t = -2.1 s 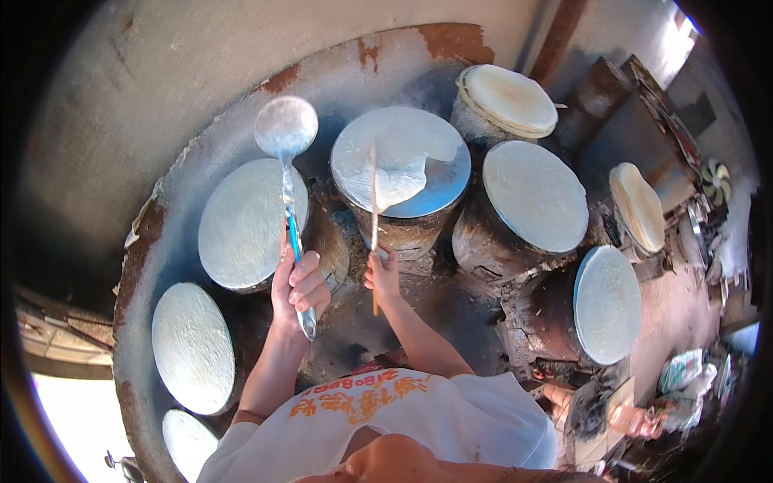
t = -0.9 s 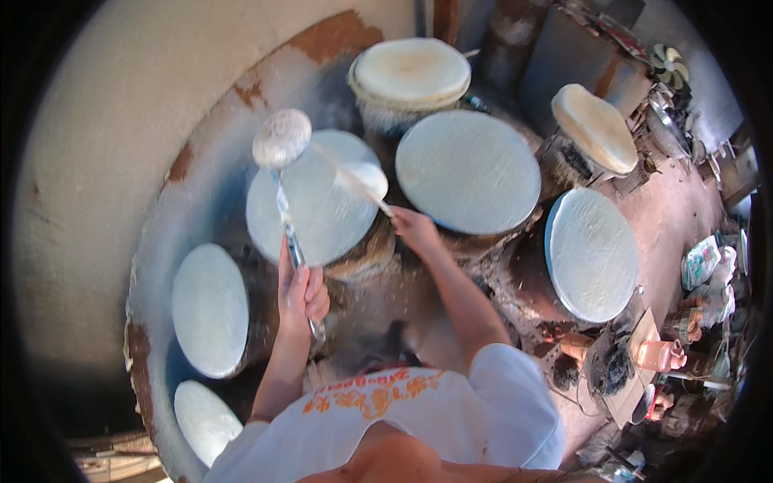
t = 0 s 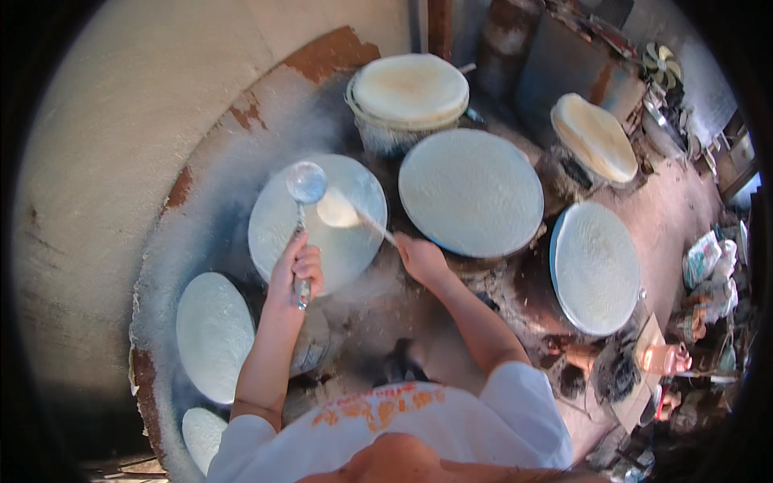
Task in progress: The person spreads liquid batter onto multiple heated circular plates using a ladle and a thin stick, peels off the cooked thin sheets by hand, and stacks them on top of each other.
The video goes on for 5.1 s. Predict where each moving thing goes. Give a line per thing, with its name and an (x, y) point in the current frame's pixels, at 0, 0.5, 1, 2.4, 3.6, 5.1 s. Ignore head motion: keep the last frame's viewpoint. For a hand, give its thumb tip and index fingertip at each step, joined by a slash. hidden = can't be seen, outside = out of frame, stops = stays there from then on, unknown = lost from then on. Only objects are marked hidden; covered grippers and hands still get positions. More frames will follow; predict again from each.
metal ladle: (302, 223) (334, 258) (268, 370) hidden hidden hidden
long flat spreading stick: (371, 222) (347, 264) (371, 241) (480, 116) (436, 124) (641, 232)
thin round pancake sheet: (471, 193) (471, 193) (471, 193) (471, 193) (463, 200) (563, 275)
left hand: (298, 234)/(299, 233) (346, 277)/(344, 280) (290, 404)/(312, 427) (274, 371)/(268, 366) (394, 145)/(392, 139) (551, 212)/(548, 196)
right hand: (401, 250)/(398, 238) (370, 289)/(366, 279) (391, 264)/(385, 254) (509, 161)/(516, 154) (528, 166)/(527, 154) (631, 277)/(632, 283)

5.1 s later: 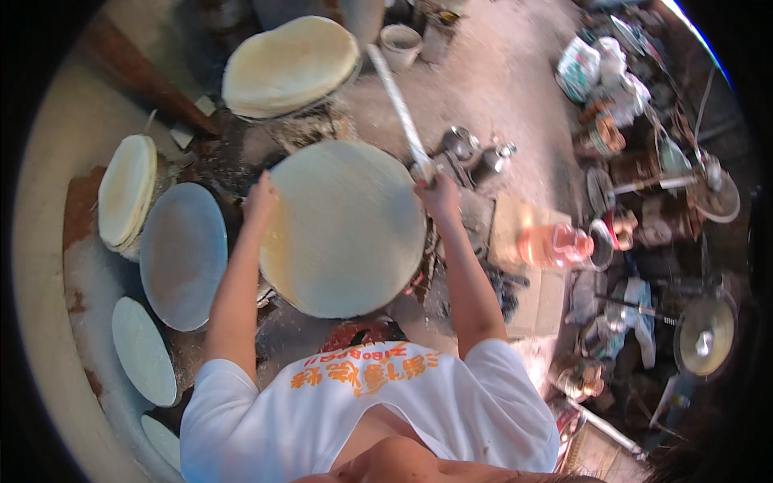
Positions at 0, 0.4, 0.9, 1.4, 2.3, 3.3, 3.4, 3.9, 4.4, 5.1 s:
long flat spreading stick: (402, 117) (449, 125) (448, 123) (417, 86) (440, 130) (396, 183) (393, 191) (373, 203) (372, 179) (372, 217)
thin round pancake sheet: (343, 228) (346, 226) (342, 227) (361, 235) (341, 225) stops
thin round pancake sheet: hidden hidden hidden hidden (327, 210) (292, 56) (292, 59) stops
left hand: (273, 188)/(265, 172) (277, 176)/(273, 179) (275, 191)/(267, 199) (296, 239)/(290, 238) (250, 174)/(246, 178) (293, 95)/(294, 89) (294, 105)/(295, 91) (249, 195)/(240, 172) (324, 303)/(319, 282) (341, 295)/(337, 296)
right hand: (420, 183)/(431, 186) (445, 200)/(452, 203) (451, 205)/(456, 207) (417, 181)/(423, 166) (446, 214)/(452, 209) (421, 254)/(426, 235) (421, 265)/(425, 243) (404, 262)/(406, 241) (400, 237)/(405, 217) (403, 270)/(404, 251)

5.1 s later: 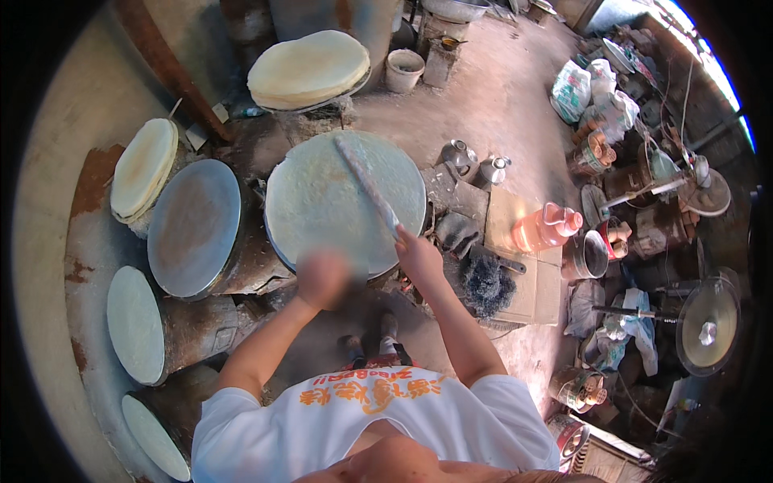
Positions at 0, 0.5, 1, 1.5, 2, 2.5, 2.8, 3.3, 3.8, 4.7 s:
long flat spreading stick: (372, 196) (462, 198) (462, 186) (455, 177) (456, 189) (435, 189) (430, 180) (424, 163) (226, 412) outside
thin round pancake sheet: (344, 203) (347, 182) (344, 153) (346, 123) (319, 56) (306, 65) (308, 67) (308, 49) stops
left hand: (340, 269)/(337, 269) (329, 229)/(330, 228) (312, 192)/(312, 189) (299, 114)/(292, 108) (287, 3)/(278, 9) (252, 79)/(251, 86) (258, 88)/(257, 93) (260, 244)/(258, 239) (331, 479)/(325, 480) outside
right hand: (400, 246)/(401, 228) (476, 265)/(480, 249) (477, 255)/(483, 240) (464, 246)/(470, 232) (449, 257)/(460, 244) (423, 258)/(437, 245) (421, 248)/(434, 235) (437, 200)/(436, 195) (284, 393)/(267, 389) outside

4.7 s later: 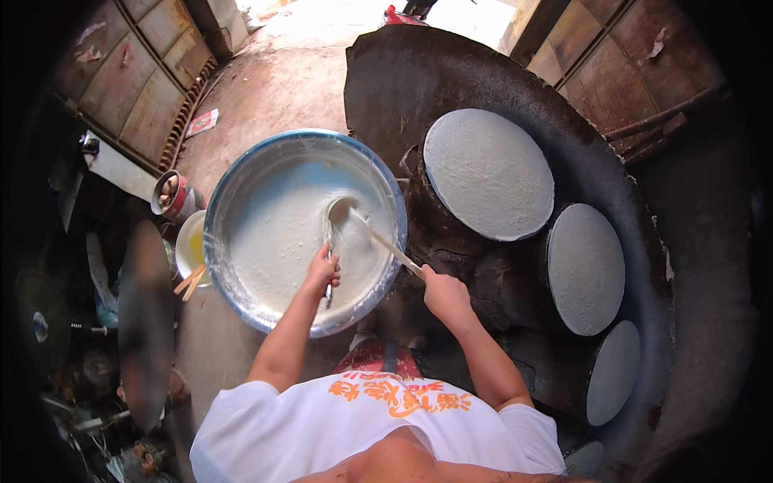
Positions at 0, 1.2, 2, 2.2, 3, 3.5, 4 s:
metal ladle: (331, 239) (179, 102) hidden hidden outside outside outside
long flat spreading stick: (389, 246) (334, 135) outside outside outside outside outside
left hand: (340, 255)/(331, 241) (171, 131)/(156, 179) outside outside outside outside outside
right hand: (430, 282)/(424, 269) (350, 320)/(336, 290) outside outside outside outside outside

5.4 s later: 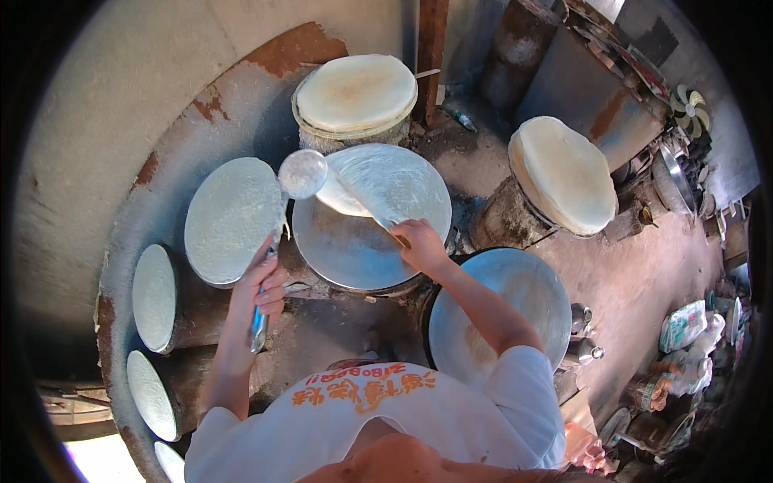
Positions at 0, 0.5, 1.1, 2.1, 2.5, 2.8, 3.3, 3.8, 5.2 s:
metal ladle: (279, 232) (254, 223) (246, 250) (268, 264) (197, 273) (186, 273) (233, 281) (315, 274) (277, 288)
long flat spreading stick: (368, 209) (387, 214) (357, 214) (380, 257) (305, 250) (341, 273) (388, 277) (381, 261) (363, 250)
left hand: (271, 262)/(274, 238) (241, 260)/(246, 250) (238, 259)/(236, 257) (259, 273)/(249, 291) (192, 278)/(183, 296) (186, 280)/(179, 303) (233, 291)/(231, 284) (303, 290)/(310, 274) (272, 300)/(264, 325)
right hand: (409, 245)/(397, 232) (436, 237)/(428, 227) (413, 221)/(400, 213) (444, 308)/(436, 297) (296, 274)/(303, 269) (323, 296)/(333, 291) (383, 329)/(393, 315) (402, 314)/(401, 295) (400, 311)/(403, 295)

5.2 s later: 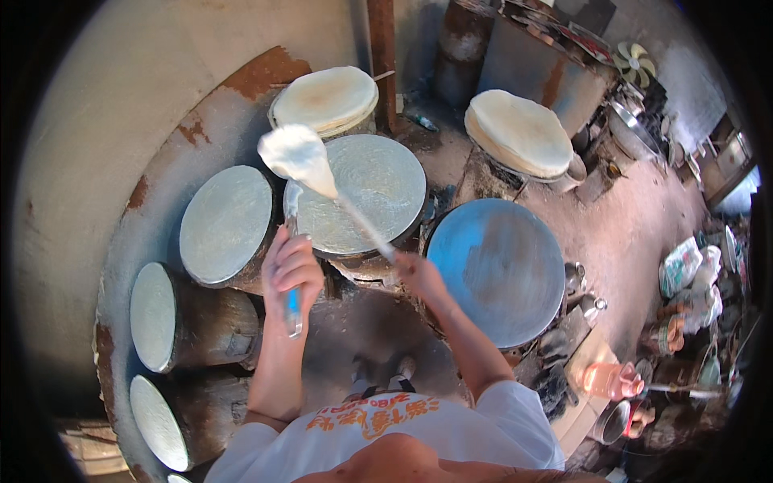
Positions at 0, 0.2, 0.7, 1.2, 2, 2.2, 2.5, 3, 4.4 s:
metal ladle: (291, 211) (297, 219) (546, 294) (548, 290) (503, 225) (510, 221) (484, 216) (488, 228) (420, 302)
long flat spreading stick: (356, 215) (368, 210) (560, 328) (545, 318) (547, 300) (537, 272) (536, 269) (527, 248) (508, 280)
left hand: (286, 226)/(280, 248) (292, 210)/(280, 228) (532, 286)/(515, 305) (543, 290)/(533, 296) (498, 224)/(497, 226) (493, 226)/(479, 237) (466, 227)/(452, 244) (468, 253)/(470, 267) (431, 344)/(412, 315)
right hand: (399, 266)/(398, 252) (396, 255)/(395, 242) (533, 370)/(547, 355) (508, 350)/(531, 337) (510, 344)/(523, 331) (505, 324)/(516, 309) (511, 320)/(518, 307) (528, 299)/(527, 289) (553, 299)/(546, 288)

